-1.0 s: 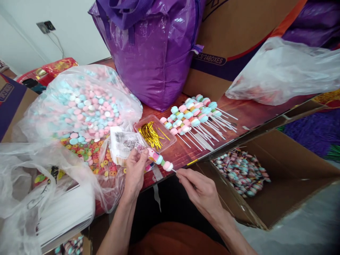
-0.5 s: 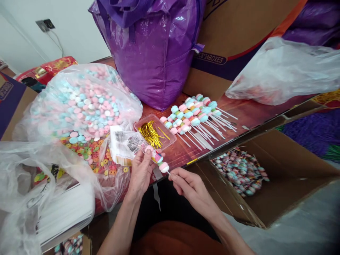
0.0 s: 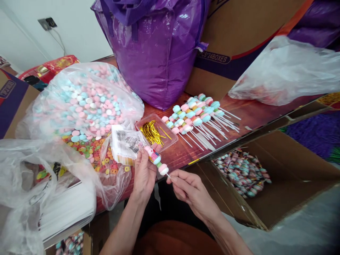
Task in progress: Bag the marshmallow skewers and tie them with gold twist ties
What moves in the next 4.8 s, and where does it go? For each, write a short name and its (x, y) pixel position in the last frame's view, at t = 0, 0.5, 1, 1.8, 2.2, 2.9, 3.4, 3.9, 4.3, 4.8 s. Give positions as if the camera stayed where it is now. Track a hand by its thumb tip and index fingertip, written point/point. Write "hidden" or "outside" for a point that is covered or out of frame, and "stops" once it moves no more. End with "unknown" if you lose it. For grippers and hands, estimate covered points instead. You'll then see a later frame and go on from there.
pastel marshmallow skewer: (157, 160) (156, 155) (149, 148) (141, 145) (128, 144) (151, 140) (159, 142) (160, 146) (157, 142) (161, 143)
clear printed candy bag: (142, 146) (149, 148) (147, 145) (141, 144) (128, 144) (151, 139) (159, 140) (161, 144) (158, 140) (162, 141)
gold twist tie: hidden hidden hidden hidden hidden (148, 157) (155, 156) (158, 163) (160, 161) (159, 164)
left hand: (147, 147)/(148, 147) (157, 151)/(159, 152) (155, 152)/(160, 153) (154, 161)/(156, 159) (138, 155)/(138, 162) (149, 152)/(147, 152) (155, 156)/(155, 162) (156, 158)/(157, 160) (158, 158)/(157, 159) (154, 157)/(161, 152)
right hand: (170, 175)/(168, 185) (167, 170)/(165, 176) (166, 174)/(168, 186) (155, 159)/(157, 173) (165, 139)/(162, 139) (158, 157)/(156, 162) (158, 157)/(159, 163) (161, 161)/(163, 167) (168, 161)/(158, 161) (165, 160)/(163, 165)

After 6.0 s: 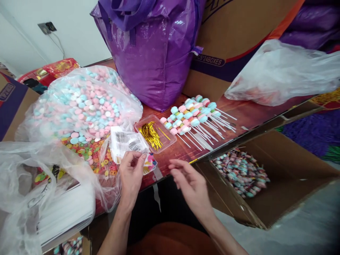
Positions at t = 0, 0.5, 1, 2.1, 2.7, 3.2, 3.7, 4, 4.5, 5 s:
pastel marshmallow skewer: (168, 125) (168, 125) (168, 125) (171, 120) (171, 156) (162, 161) (160, 160) (160, 160) (156, 158) (150, 151)
clear printed candy bag: (139, 152) (147, 156) (148, 156) (139, 148) (138, 146) (139, 146) (138, 147) (140, 145) (144, 146) (148, 148)
left hand: (145, 154)/(144, 158) (152, 159)/(152, 159) (153, 158)/(150, 158) (137, 142)/(136, 148) (136, 143)/(136, 146) (143, 143)/(141, 147) (140, 142)/(140, 146) (149, 146)/(149, 147) (151, 149)/(154, 150) (155, 151)/(159, 154)
right hand: (172, 168)/(170, 162) (159, 161)/(160, 167) (166, 159)/(167, 167) (184, 136)/(179, 137) (195, 176)/(190, 174) (187, 174)/(181, 176) (182, 174)/(178, 179) (180, 177)/(173, 174) (172, 176)/(169, 182) (163, 169)/(163, 176)

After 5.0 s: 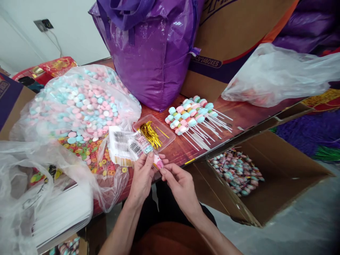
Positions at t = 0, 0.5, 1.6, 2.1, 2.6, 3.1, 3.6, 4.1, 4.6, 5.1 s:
pastel marshmallow skewer: (149, 150) (141, 148) (128, 144) (130, 140) (128, 139) (133, 136) (137, 135) (151, 144) (163, 151) (154, 145)
clear printed candy bag: (147, 147) (141, 148) (130, 143) (132, 139) (130, 137) (134, 135) (138, 133) (154, 142) (166, 149) (155, 142)
gold twist tie: hidden hidden hidden hidden (152, 137) (153, 138) (144, 151) (149, 164) (154, 165) (151, 161)
left hand: (154, 151)/(158, 154) (152, 154)/(156, 156) (134, 157)/(131, 163) (134, 154)/(133, 156) (133, 152)/(129, 154) (137, 149)/(134, 152) (139, 148)/(138, 153) (148, 159)/(148, 162) (154, 162)/(156, 161) (154, 160)/(152, 164)
right hand: (162, 169)/(162, 176) (157, 170)/(155, 175) (152, 132)/(151, 132) (157, 133)/(153, 135) (154, 135)/(153, 138) (152, 130)/(154, 131) (146, 151)/(148, 154) (153, 160)/(154, 164) (158, 163)/(157, 165) (157, 166)/(150, 164)

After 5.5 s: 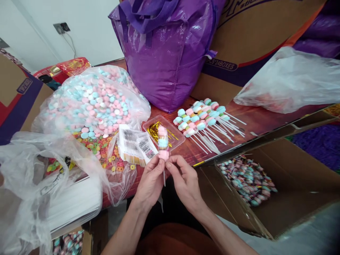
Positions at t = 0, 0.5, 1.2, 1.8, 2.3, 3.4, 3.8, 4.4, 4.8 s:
pastel marshmallow skewer: (163, 143) (154, 152) (261, 164) hidden hidden hidden hidden hidden hidden
clear printed candy bag: (163, 141) (153, 149) (263, 163) hidden hidden hidden hidden hidden hidden
gold twist tie: (164, 161) (157, 170) (244, 176) hidden hidden hidden hidden hidden hidden
pastel marshmallow skewer: (186, 132) (186, 132) (186, 132) (186, 132) (186, 132) (185, 140) (180, 158) (178, 161) (176, 163)
clear printed candy bag: hidden hidden (148, 151) (155, 163) (161, 161) (147, 145) (145, 144) (146, 147) (144, 148)
left hand: (168, 160)/(169, 155) (152, 167)/(159, 175) (153, 158)/(153, 154) (157, 161)/(151, 170) (161, 156)/(158, 160) (145, 143)/(143, 149) stops
right hand: (168, 162)/(166, 168) (163, 170)/(161, 178) (244, 181)/(233, 181) (163, 160)/(164, 167) (172, 158)/(177, 172) (201, 155)/(197, 157) (200, 171)/(195, 172) (201, 174)/(195, 174) (197, 175)/(193, 176)

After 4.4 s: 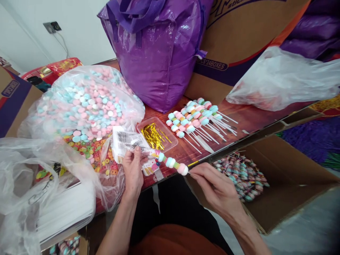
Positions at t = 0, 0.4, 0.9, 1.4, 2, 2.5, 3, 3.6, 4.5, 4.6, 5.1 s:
pastel marshmallow skewer: (171, 163) (169, 165) (164, 162) (158, 163) (155, 162) (154, 162) (156, 163) (151, 163) (150, 157) (150, 156) (144, 153)
left hand: (141, 146)/(140, 153) (139, 147)/(138, 154) (144, 149)/(143, 150) (145, 149)/(145, 150) (146, 150)/(148, 150) (144, 149)/(146, 150) (146, 150)/(147, 152) (139, 149)/(144, 150) (157, 156)/(160, 158) (156, 156)/(162, 158) (149, 153)/(156, 157)
right hand: (194, 174)/(189, 175) (191, 176)/(187, 177) (183, 174)/(180, 176) (175, 175)/(174, 182) (170, 172)/(170, 180) (171, 172)/(169, 177) (174, 173)/(170, 176) (165, 176)/(164, 184) (163, 171)/(159, 177) (164, 170)/(161, 174) (161, 167)/(157, 172)

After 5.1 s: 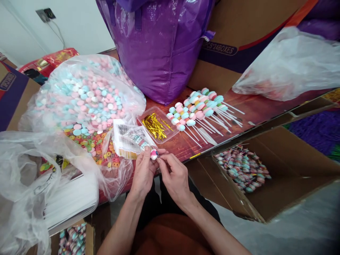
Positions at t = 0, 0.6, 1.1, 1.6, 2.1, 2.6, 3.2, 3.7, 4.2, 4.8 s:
pastel marshmallow skewer: (146, 145) (145, 152) (141, 147) (141, 147) (141, 141) (136, 138) (118, 136) (135, 133) (140, 134) (135, 136)
clear printed candy bag: (141, 142) (136, 144) (135, 143) (137, 142) (140, 141) (137, 139) (118, 136) (135, 133) (140, 134) (135, 135)
left hand: (150, 145)/(157, 149) (136, 139)/(145, 145) (142, 143)/(148, 148) (142, 143)/(148, 145) (149, 147)/(152, 146) (151, 151)/(156, 150) (132, 149)/(134, 153) (137, 147)/(135, 152) (143, 147)/(140, 148) (138, 148)/(134, 149)
right hand: (163, 159)/(159, 164) (171, 166)/(171, 173) (164, 163)/(162, 170) (159, 164)/(158, 170) (157, 162)/(154, 168) (155, 164)/(158, 173) (141, 155)/(146, 170) (154, 125)/(151, 127) (157, 128)/(156, 119) (158, 131)/(153, 133)

